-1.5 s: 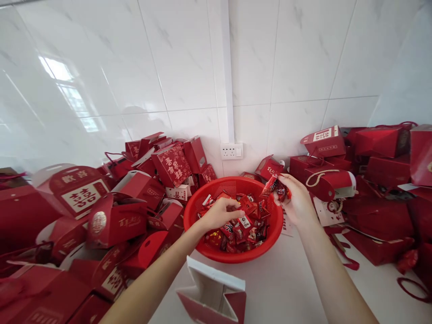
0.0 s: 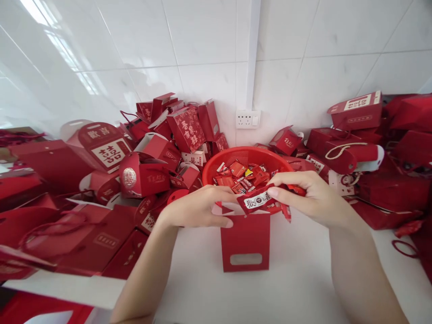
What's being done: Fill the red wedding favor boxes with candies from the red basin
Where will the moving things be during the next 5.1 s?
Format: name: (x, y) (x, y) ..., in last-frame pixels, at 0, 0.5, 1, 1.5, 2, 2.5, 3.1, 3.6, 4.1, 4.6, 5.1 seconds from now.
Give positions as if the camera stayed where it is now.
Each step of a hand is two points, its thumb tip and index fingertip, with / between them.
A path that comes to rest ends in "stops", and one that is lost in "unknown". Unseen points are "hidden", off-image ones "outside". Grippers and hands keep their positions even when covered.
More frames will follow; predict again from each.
red favor box with window: (245, 237) (250, 232) (251, 231) (252, 232) (251, 232) (252, 232) (252, 231) (251, 231) (252, 229) (246, 212) (249, 207)
bunch of red wrapped candies: (287, 195) (288, 198) (279, 199) (264, 200) (267, 195) (254, 200) hidden hidden hidden hidden hidden
left hand: (237, 226)/(246, 213) (242, 224)/(252, 206) (244, 230)/(253, 205) (246, 228)/(247, 213) (245, 227)/(251, 212) (244, 227)/(251, 209) (242, 227)/(254, 206) (242, 227)/(253, 206) (239, 221)/(253, 206) (234, 184)/(238, 166) (238, 185)/(238, 161)
right hand: (267, 189)/(271, 202) (273, 190)/(277, 204) (269, 174)/(268, 190) (244, 198)/(251, 200) (246, 199)/(250, 199) (250, 188)/(238, 195) (258, 176)/(250, 186) (254, 186)/(247, 192) (271, 180)/(266, 172) (258, 189)/(252, 171) (260, 178)/(255, 174)

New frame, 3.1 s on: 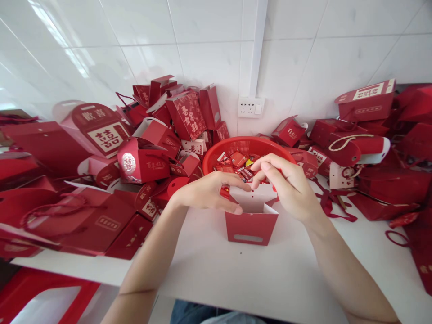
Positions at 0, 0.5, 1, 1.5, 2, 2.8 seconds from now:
red favor box with window: (250, 219) (250, 219) (251, 217) (246, 200) (250, 195) (248, 200)
left hand: (242, 213)/(255, 194) (242, 213)/(254, 194) (239, 208)/(253, 194) (236, 171)/(240, 153) (239, 172)/(240, 148) (241, 172)/(238, 166)
right hand: (261, 163)/(252, 174) (256, 173)/(249, 179) (274, 168)/(269, 160) (260, 177)/(254, 159) (263, 166)/(257, 162) (264, 162)/(259, 169)

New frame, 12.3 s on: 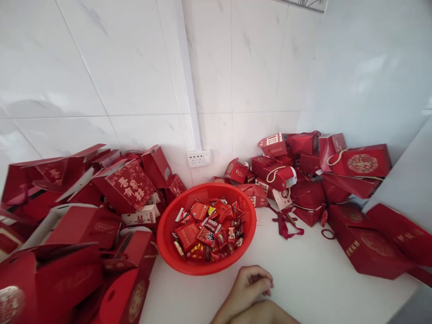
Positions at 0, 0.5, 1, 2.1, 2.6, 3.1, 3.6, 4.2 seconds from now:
red favor box with cord handles and white interior: (373, 251) (373, 251) (373, 251) (372, 249) (306, 261) (275, 293) (268, 305) (272, 309)
flattened dark red favor box: (404, 234) (404, 234) (404, 234) (404, 234) (404, 234) (404, 234) (424, 246) (406, 234)
left hand: (278, 285)/(276, 289) (277, 283)/(276, 286) (280, 284)/(277, 287) (284, 289)/(280, 293) (271, 268)/(269, 252) (258, 278)/(251, 256) (252, 290)/(241, 264) (247, 295)/(239, 270)
right hand: outside/(179, 322) outside outside (367, 250)/(400, 247) (329, 289)/(336, 251) (367, 282)/(395, 264) outside/(431, 256) (410, 225)/(402, 222)

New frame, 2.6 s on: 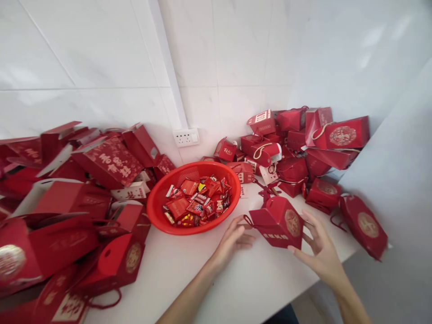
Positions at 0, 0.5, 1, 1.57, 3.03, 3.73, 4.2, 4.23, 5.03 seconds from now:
red favor box with cord handles and white interior: (278, 223) (249, 247) (242, 255) (244, 258) (249, 266) (241, 266) (230, 269) (229, 268) (205, 267)
flattened dark red favor box: (365, 226) (365, 226) (374, 205) (363, 198) hidden (345, 217) (345, 217) (345, 217) hidden
red favor box with gold emblem: (323, 194) (323, 194) (323, 194) (323, 194) hidden (313, 209) stops
left hand: (243, 227)/(247, 218) (233, 235)/(230, 221) (226, 243)/(221, 228) (222, 247)/(219, 232) (229, 246)/(225, 233) (218, 252)/(217, 238) (199, 277)/(222, 264) (200, 278)/(222, 261) (174, 288)/(182, 255)
right hand: (291, 240)/(302, 213) (321, 234)/(345, 219) (384, 211)/(380, 213) (368, 191)/(364, 189) unknown

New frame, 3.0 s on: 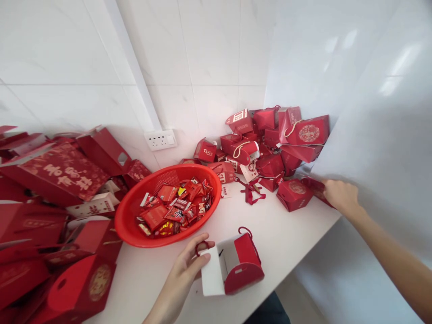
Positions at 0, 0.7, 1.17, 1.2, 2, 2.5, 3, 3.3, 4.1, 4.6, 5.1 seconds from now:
red favor box with cord handles and white interior: (233, 265) (223, 268) (211, 274) (211, 273) (186, 276) stops
left hand: (209, 250)/(207, 236) (197, 258)/(198, 243) (178, 289)/(203, 270) (179, 289)/(203, 266) (150, 307)/(159, 269) (135, 260)/(153, 244) (178, 238)/(180, 212) (182, 230)/(182, 224) (183, 217)/(187, 214) (181, 222)/(189, 218) (181, 208)/(185, 193)

